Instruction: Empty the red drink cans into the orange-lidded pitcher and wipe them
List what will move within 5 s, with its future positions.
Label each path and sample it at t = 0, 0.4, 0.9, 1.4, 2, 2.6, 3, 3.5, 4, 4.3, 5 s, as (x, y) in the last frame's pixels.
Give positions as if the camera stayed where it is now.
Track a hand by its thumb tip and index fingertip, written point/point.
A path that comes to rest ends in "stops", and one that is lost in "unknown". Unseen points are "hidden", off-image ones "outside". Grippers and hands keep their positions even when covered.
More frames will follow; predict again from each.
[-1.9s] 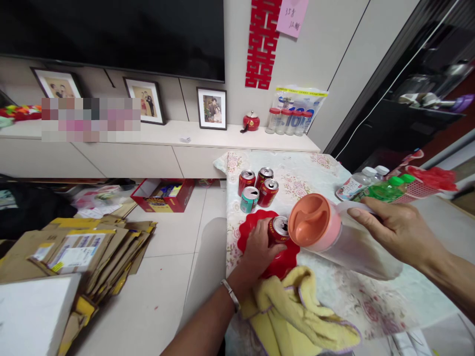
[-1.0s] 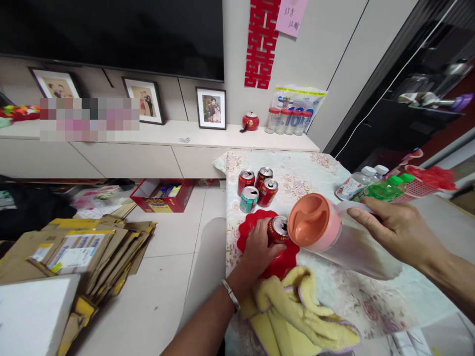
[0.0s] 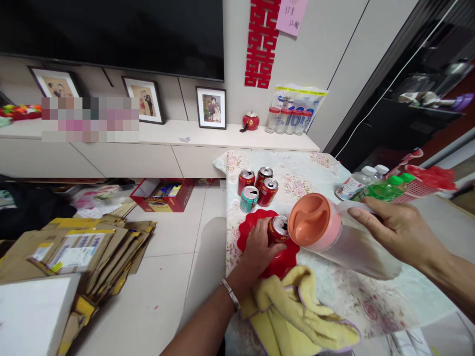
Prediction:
clear pitcher with orange lid: (341, 234) (341, 234) (341, 234) (341, 234) (341, 234) (341, 235) (339, 236) (337, 237) (340, 226) (342, 220) (345, 230)

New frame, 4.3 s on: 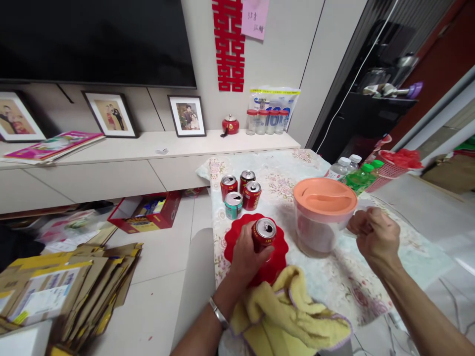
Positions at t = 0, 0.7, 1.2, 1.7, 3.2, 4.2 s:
red drink can: (263, 235) (263, 236) (261, 242) (258, 242) (263, 249) (275, 318)
clear pitcher with orange lid: (322, 215) (327, 223) (330, 226) (330, 227) (336, 230) (336, 230)
yellow cloth: (286, 313) (286, 313) (286, 313) (286, 313) (300, 309) (308, 337)
left hand: (269, 247)/(259, 223) (275, 249)/(264, 222) (275, 257)/(260, 227) (270, 254)/(256, 227) (277, 263)/(262, 232) (300, 348)/(274, 288)
right hand: (367, 205)/(371, 228) (377, 225)/(369, 243) (382, 233)/(368, 242) (377, 240)/(367, 230) (352, 287)/(343, 285) (295, 349)/(296, 333)

